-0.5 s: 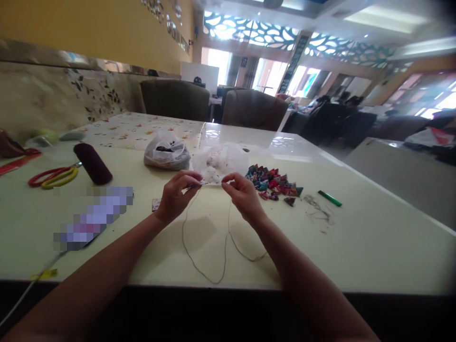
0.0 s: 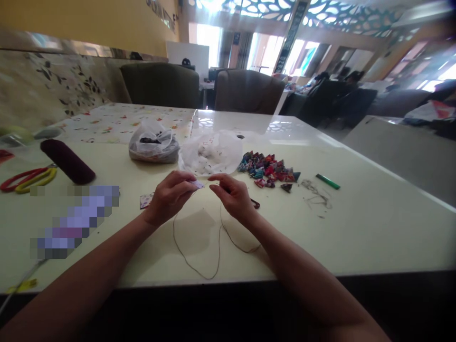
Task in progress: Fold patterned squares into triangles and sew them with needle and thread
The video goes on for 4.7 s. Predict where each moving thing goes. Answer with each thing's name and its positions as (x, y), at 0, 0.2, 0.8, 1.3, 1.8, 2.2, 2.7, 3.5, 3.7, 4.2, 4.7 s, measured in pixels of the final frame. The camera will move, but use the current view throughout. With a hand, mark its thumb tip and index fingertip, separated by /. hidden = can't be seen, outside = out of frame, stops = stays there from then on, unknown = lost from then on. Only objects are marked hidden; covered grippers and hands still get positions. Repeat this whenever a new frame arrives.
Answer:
purple patterned fabric square: (197, 185) (201, 188) (202, 189) (201, 189) (202, 189) (201, 188) (198, 197) stops
right hand: (211, 186)/(208, 182) (209, 189)/(207, 190) (214, 186)/(214, 191) (209, 190)/(209, 194) (213, 188)/(213, 194) (213, 187)/(215, 194) (206, 189)/(209, 192) (210, 190)/(208, 194) stops

